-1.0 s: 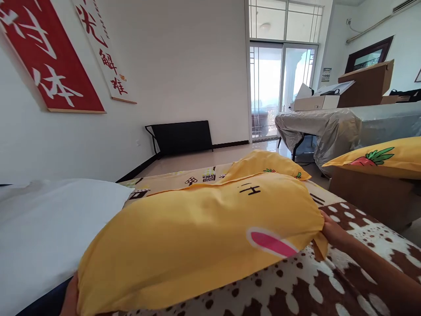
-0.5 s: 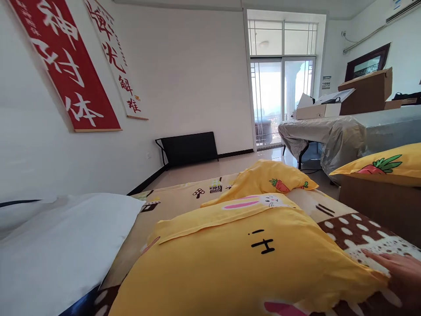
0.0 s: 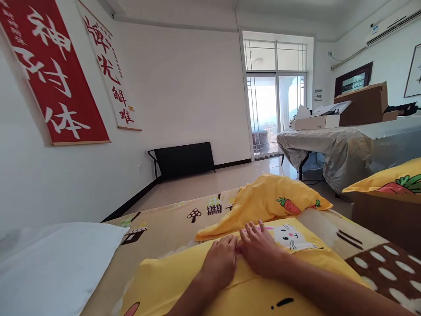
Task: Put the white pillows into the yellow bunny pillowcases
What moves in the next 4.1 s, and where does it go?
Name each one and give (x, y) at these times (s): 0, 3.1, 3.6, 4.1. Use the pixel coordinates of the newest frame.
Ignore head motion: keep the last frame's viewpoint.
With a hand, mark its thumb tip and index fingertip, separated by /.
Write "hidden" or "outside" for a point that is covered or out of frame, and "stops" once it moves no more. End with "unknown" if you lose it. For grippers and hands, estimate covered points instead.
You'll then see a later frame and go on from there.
pillow in yellow bunny pillowcase: (247, 281) (244, 281) (250, 279) (266, 268)
right hand: (242, 249)/(239, 231) (287, 224)/(291, 236) (294, 222)/(299, 235) (299, 214)/(296, 214)

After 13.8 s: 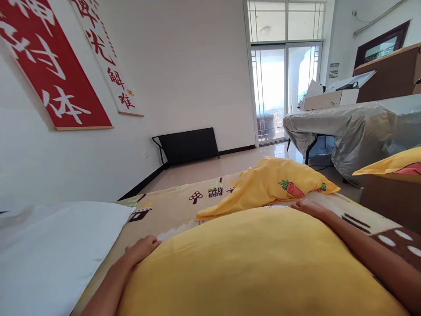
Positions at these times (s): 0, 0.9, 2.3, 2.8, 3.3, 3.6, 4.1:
pillow in yellow bunny pillowcase: (253, 270) (250, 290) (246, 288) (245, 289) (245, 288) (244, 289) (243, 291)
left hand: (165, 242)/(156, 251) (241, 218)/(236, 220) (181, 228)/(181, 248) unknown
right hand: (293, 207)/(297, 211) (241, 217)/(244, 222) (272, 202)/(276, 208) (296, 202)/(300, 213) (301, 201)/(307, 214) (304, 200)/(306, 213) (287, 211)/(279, 199)

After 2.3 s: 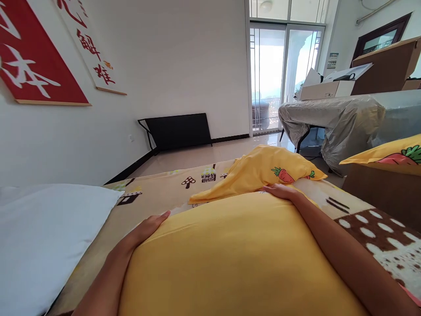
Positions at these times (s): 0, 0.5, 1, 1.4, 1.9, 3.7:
pillow in yellow bunny pillowcase: (237, 262) (235, 264) (235, 262) (234, 263) (234, 263) (234, 243)
right hand: (264, 187)/(266, 193) (285, 187)/(288, 198) (290, 186)/(294, 198) (293, 186)/(293, 197) (279, 193)/(272, 183) (325, 231)/(318, 205)

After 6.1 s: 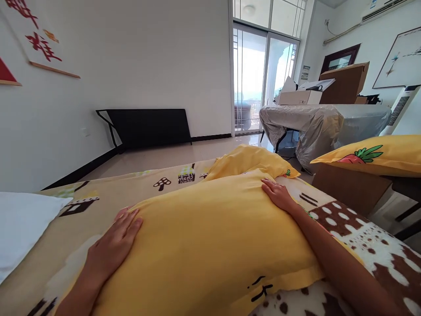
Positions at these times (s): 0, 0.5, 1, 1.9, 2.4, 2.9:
pillow in yellow bunny pillowcase: (210, 241) (207, 244) (211, 238) (208, 246) (215, 242) (205, 234)
right hand: (263, 186)/(261, 181) (276, 186)/(273, 184) (236, 243)/(225, 218) (291, 217)/(283, 211) (232, 179)/(232, 183) (257, 175)/(255, 177)

